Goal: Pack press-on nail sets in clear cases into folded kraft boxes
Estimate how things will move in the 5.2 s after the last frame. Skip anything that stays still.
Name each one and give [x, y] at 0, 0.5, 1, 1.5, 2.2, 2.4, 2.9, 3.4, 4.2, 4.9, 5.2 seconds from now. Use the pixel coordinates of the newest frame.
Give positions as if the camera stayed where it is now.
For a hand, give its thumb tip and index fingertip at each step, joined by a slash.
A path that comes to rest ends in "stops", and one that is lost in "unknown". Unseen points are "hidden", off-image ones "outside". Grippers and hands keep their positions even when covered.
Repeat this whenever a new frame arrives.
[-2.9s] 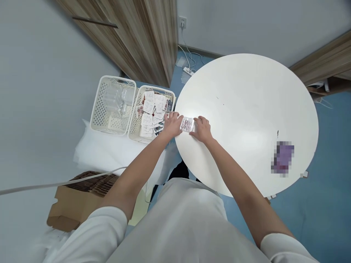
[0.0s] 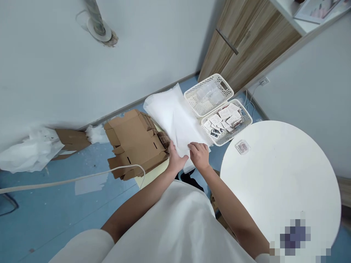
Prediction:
clear case of press-on nails: [242, 147] [242, 147] [242, 147] [242, 147] [242, 147] [242, 147] [242, 147] [242, 147] [244, 150] [259, 208] [256, 215]
white foam wrapping sheet: [178, 126] [189, 135] [273, 211] [260, 204] [248, 193] stops
right hand: [192, 149]/[188, 146] [225, 171]/[224, 159] unknown

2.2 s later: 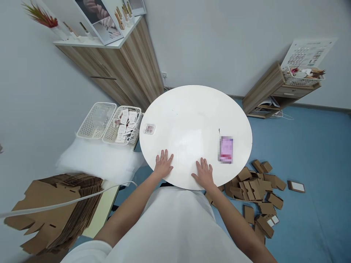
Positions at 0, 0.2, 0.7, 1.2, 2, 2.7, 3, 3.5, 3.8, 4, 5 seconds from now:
clear case of press-on nails: [149, 129] [149, 129] [149, 129] [149, 129] [151, 130] [182, 157] [188, 163] [188, 166] stops
left hand: [172, 167]/[173, 155] [174, 167]/[175, 157] [170, 166]/[173, 156] [143, 141]/[142, 128] [147, 136]/[149, 127] [177, 163]/[179, 149] [184, 168]/[186, 155] [183, 171]/[185, 160] [183, 174]/[185, 162] [183, 176]/[184, 161] [183, 177]/[186, 166]
right hand: [193, 173]/[197, 162] [193, 173]/[195, 164] [191, 177]/[194, 168] [165, 150]/[167, 139] [155, 137]/[157, 127] [187, 165]/[188, 152] [194, 170]/[194, 157] [193, 173]/[193, 160] [194, 175]/[193, 163] [193, 176]/[194, 163] [192, 174]/[191, 169]

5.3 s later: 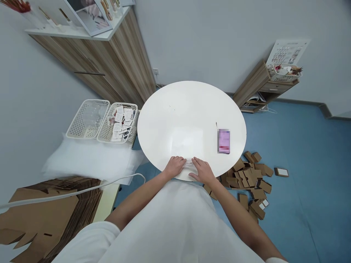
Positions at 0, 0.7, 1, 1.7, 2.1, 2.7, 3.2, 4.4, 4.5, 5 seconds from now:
left hand: [183, 167]/[187, 162] [183, 155]/[185, 155] [179, 151]/[181, 148] [183, 164]/[187, 154] [182, 164]/[187, 155] [184, 156]/[187, 152] [181, 147]/[180, 144] [186, 163]/[190, 151] stops
right hand: [192, 172]/[191, 161] [195, 156]/[193, 154] [195, 152]/[193, 149] [192, 165]/[190, 157] [191, 166]/[190, 159] [193, 157]/[191, 153] [198, 149]/[196, 145] [200, 152]/[208, 151] [199, 150]/[203, 148] [193, 149]/[194, 147]

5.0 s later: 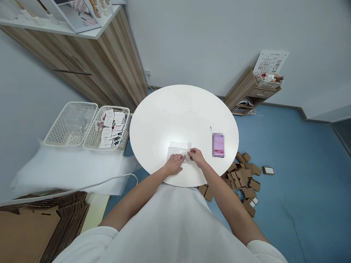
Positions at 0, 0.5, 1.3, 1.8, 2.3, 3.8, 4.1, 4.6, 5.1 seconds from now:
white foam wrapping sheet: [180, 153] [179, 151] [179, 151] [177, 156] [178, 156] [179, 163] [179, 162] [180, 159] [181, 157]
left hand: [182, 168]/[186, 157] [185, 172]/[188, 161] [181, 177]/[183, 166] [173, 162]/[166, 159] [172, 161]/[171, 161] [175, 175]/[178, 167] [177, 171]/[177, 167] [175, 161]/[174, 158] [174, 160]/[174, 154]
right hand: [189, 154]/[189, 152] [187, 156]/[184, 151] [184, 162]/[182, 154] [185, 164]/[183, 156] [184, 167]/[182, 159] [181, 174]/[178, 168] [181, 172]/[179, 167] [184, 156]/[185, 152] [183, 168]/[184, 159]

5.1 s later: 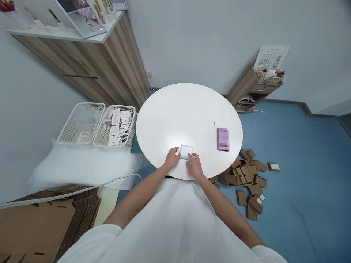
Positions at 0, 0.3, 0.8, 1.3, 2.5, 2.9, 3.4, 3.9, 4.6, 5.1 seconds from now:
white foam wrapping sheet: [186, 152] [186, 153] [186, 153] [185, 152] [148, 126] stops
left hand: [180, 155]/[179, 149] [180, 157]/[180, 150] [180, 151]/[175, 153] [182, 155]/[180, 153] [146, 132]/[142, 128] [146, 132]/[141, 127] [145, 136]/[139, 130] [150, 161]/[150, 154] [106, 229]/[100, 220] [61, 243]/[59, 239]
right hand: [189, 162]/[189, 153] [188, 167]/[189, 155] [191, 161]/[196, 154] [190, 156]/[190, 153] [148, 133]/[154, 124] [147, 135]/[154, 125] [154, 145]/[161, 136] [161, 168]/[160, 164] [135, 196]/[129, 196] [73, 212]/[67, 211]

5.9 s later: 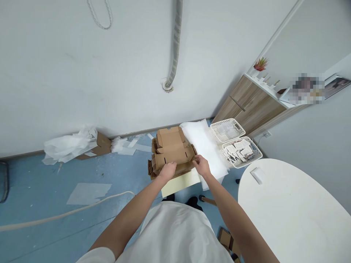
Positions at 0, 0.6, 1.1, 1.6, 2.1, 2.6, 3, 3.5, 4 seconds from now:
flat kraft box blank: [173, 150] [174, 146] [174, 146] [185, 147] [183, 149] [186, 140] [244, 177] [293, 246] [284, 235]
left hand: [175, 166]/[175, 169] [173, 164]/[175, 165] [174, 166]/[176, 166] [174, 162]/[166, 153] [169, 159]/[161, 154] [165, 151]/[163, 145] [222, 171]/[221, 166] [268, 227]/[267, 217] [272, 222]/[270, 209]
right hand: [194, 161]/[195, 157] [192, 161]/[196, 151] [192, 150]/[193, 144] [209, 155]/[209, 148] [210, 157]/[207, 149] [214, 154]/[213, 146] [274, 214]/[275, 202] outside outside

